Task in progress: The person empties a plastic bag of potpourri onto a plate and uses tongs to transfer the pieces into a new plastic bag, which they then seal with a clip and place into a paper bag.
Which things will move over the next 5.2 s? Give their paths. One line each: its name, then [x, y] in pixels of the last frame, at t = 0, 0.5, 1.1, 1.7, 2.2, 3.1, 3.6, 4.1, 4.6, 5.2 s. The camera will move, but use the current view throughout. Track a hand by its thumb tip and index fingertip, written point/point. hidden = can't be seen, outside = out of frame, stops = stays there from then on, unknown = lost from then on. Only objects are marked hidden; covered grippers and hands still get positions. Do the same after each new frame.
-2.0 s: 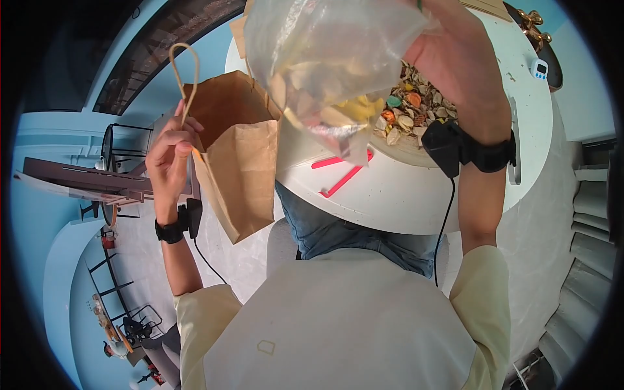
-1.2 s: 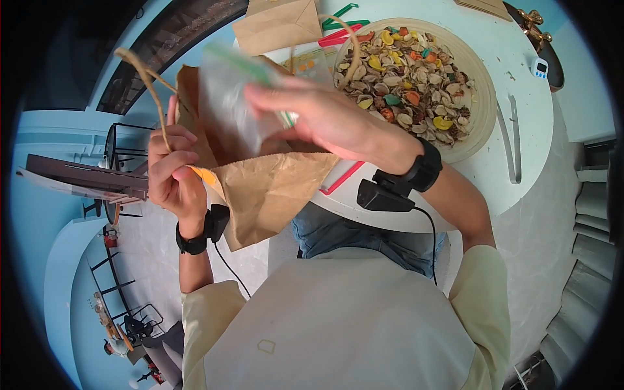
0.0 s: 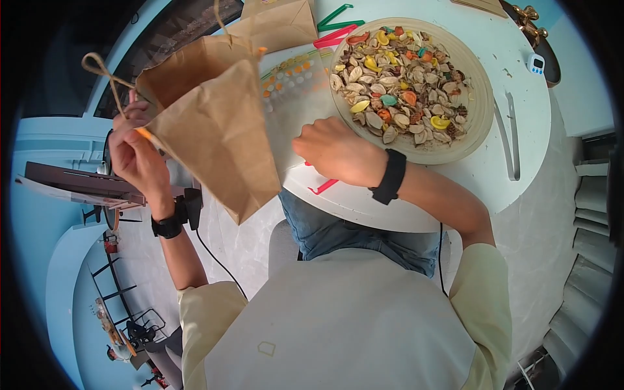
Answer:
clear zip bag filled with potpourri: hidden hidden hidden [221, 127] [232, 110] hidden hidden hidden hidden hidden
open brown paper bag with handles: [215, 127] [252, 146] [228, 159] [211, 112] [239, 101] [230, 45] outside outside stops
pink sealing clip: [327, 179] [274, 68] [239, 75] [207, 85] [224, 103] hidden hidden hidden hidden hidden
left hand: [128, 133]/[137, 122] [201, 177]/[203, 156] [150, 162]/[158, 151] [129, 228]/[138, 170] [209, 211]/[192, 176] [235, 145]/[221, 125] [268, 147]/[262, 130] [269, 144]/[265, 131] [270, 144]/[266, 131] [269, 146]/[269, 137]
right hand: [314, 159]/[312, 155] [279, 57]/[273, 37] [271, 153]/[285, 135] [298, 143]/[273, 134] [298, 167]/[307, 130] [282, 52]/[303, 50] outside outside outside outside

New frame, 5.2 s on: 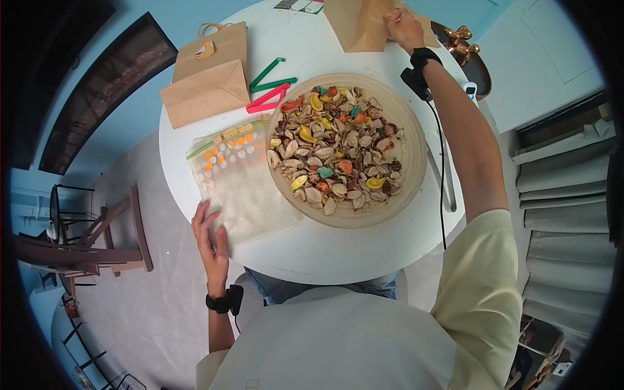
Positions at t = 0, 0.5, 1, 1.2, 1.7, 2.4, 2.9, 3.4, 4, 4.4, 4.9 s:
open brown paper bag with handles: [361, 21] [363, 43] stops
clear zip bag with orange dots: [244, 180] [232, 190] [226, 181] [230, 180] [228, 178] [200, 191] [235, 202] [240, 193] [244, 192] [233, 193] [239, 195]
spare clear zip bag with orange dots: hidden [252, 219] [263, 221] [268, 212] [296, 242] stops
metal tongs: [446, 171] [446, 171] [446, 171] [446, 171] [446, 171] [446, 171] [446, 171] [446, 171] [446, 171] [446, 171] [462, 154]
left hand: [222, 226]/[220, 215] [201, 228]/[204, 211] [230, 201]/[191, 189] [216, 197]/[188, 192] [214, 191]/[205, 194] [191, 221]/[188, 222] [207, 218]/[204, 213] [259, 212]/[246, 210] [250, 212]/[244, 210] [238, 209]/[231, 211] [243, 211]/[236, 211]
right hand: [386, 16]/[393, 20] [417, 54]/[418, 56] [388, 90]/[388, 89] [390, 97]/[388, 95] [363, 102]/[360, 99] [310, 137]/[309, 131] [270, 188]/[269, 180] [267, 194]/[270, 194] [267, 197]/[271, 186] [430, 163]/[447, 145] [448, 168]/[459, 154]

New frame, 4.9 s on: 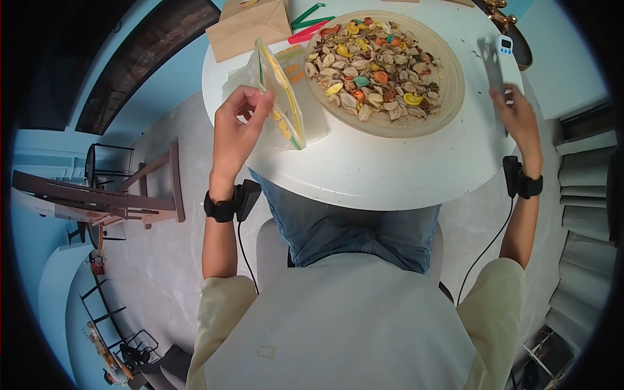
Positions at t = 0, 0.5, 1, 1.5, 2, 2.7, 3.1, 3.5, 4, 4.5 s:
clear zip bag with orange dots: [273, 105] [253, 103] [272, 91] [273, 94] [258, 93] [278, 103] [285, 102] [284, 106] [285, 105] [282, 98]
metal tongs: [499, 83] [306, 68] [323, 73] [324, 75] [351, 38] [414, 70] [401, 77] [412, 78] [339, 77] [425, 61]
left hand: [273, 95]/[266, 102] [242, 93]/[238, 104] [238, 83]/[231, 98] [233, 79]/[228, 96] [230, 81]/[225, 99] [268, 78]/[262, 94] [276, 75]/[269, 92] [277, 77]/[270, 93] [274, 72]/[270, 90] [269, 66]/[268, 83]
right hand: [487, 93]/[497, 87] [317, 78]/[304, 55] [321, 83]/[310, 58] [322, 81]/[320, 61] [354, 62]/[350, 30] [418, 83]/[435, 66] [403, 89]/[416, 72] [411, 92]/[421, 71] [345, 88]/[359, 69] [425, 76]/[438, 66]

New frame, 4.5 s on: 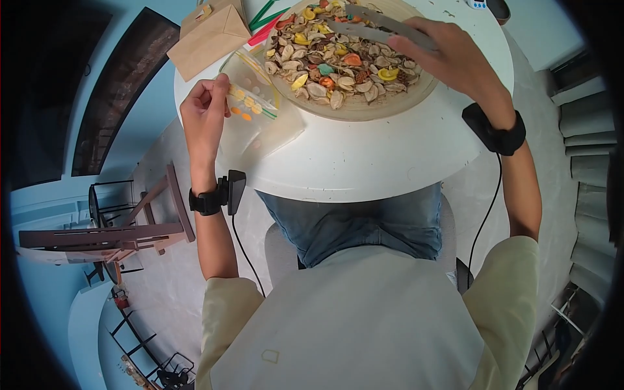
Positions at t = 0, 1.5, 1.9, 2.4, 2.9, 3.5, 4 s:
clear zip bag with orange dots: [246, 103] [236, 112] [252, 109] [256, 112] [261, 112] [261, 106] [265, 110]
metal tongs: [382, 28] [392, 56] [381, 57] [379, 61] [382, 47] [325, 68] [402, 72]
left hand: [224, 76]/[228, 92] [207, 83]/[213, 99] [238, 77]/[239, 96] [242, 79]/[243, 99] [247, 77]/[248, 95] [244, 72]/[248, 88] [251, 77]/[253, 95]
right hand: [388, 45]/[402, 32] [400, 71]/[420, 58] [391, 74]/[414, 63] [391, 77]/[408, 61] [390, 60]/[403, 47] [341, 85]/[358, 63] [412, 89]/[429, 70]

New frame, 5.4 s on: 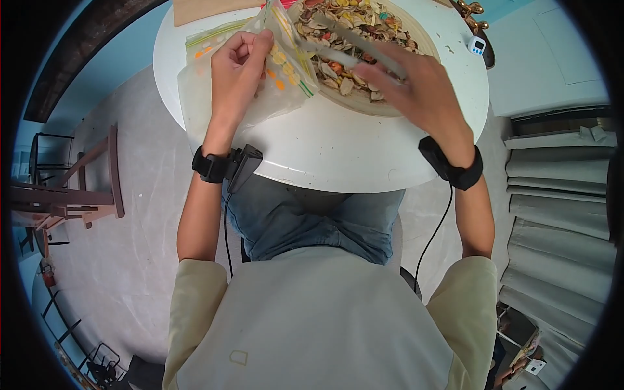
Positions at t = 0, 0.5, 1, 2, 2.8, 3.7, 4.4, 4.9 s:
clear zip bag with orange dots: [273, 78] [270, 64] [269, 57] [249, 59] [253, 58] [249, 67] [263, 68] [258, 74]
metal tongs: [351, 49] [399, 57] [402, 69] [426, 74] [431, 77] [409, 60] [377, 35] [371, 54]
left hand: [271, 34]/[268, 53] [270, 14]/[263, 38] [258, 13]/[261, 32] [227, 26]/[241, 28] [235, 26]/[245, 32] [248, 23]/[242, 42] [257, 22]/[253, 41] [264, 33]/[254, 52]
right hand: [364, 71]/[375, 53] [409, 68]/[419, 63] [409, 81]/[421, 75] [432, 89]/[437, 78] [440, 94]/[446, 83] [417, 69]/[419, 62] [384, 51]/[391, 53] [374, 65]/[385, 50]

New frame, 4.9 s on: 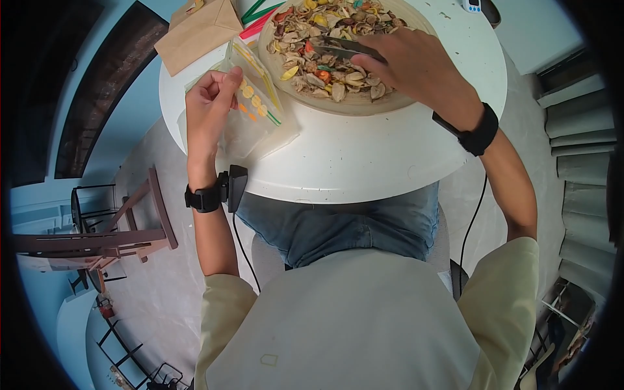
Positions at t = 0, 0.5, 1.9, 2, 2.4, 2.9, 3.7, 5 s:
metal tongs: [351, 50] [310, 57] [369, 36] [367, 36] [369, 34] [302, 59] [364, 60] [343, 54]
right hand: [356, 61]/[366, 41] [319, 69]/[328, 52] [369, 48]/[386, 28] [370, 50]/[383, 28] [372, 49]/[383, 28] [313, 75]/[324, 48] [372, 72]/[383, 53] [351, 65]/[364, 44]

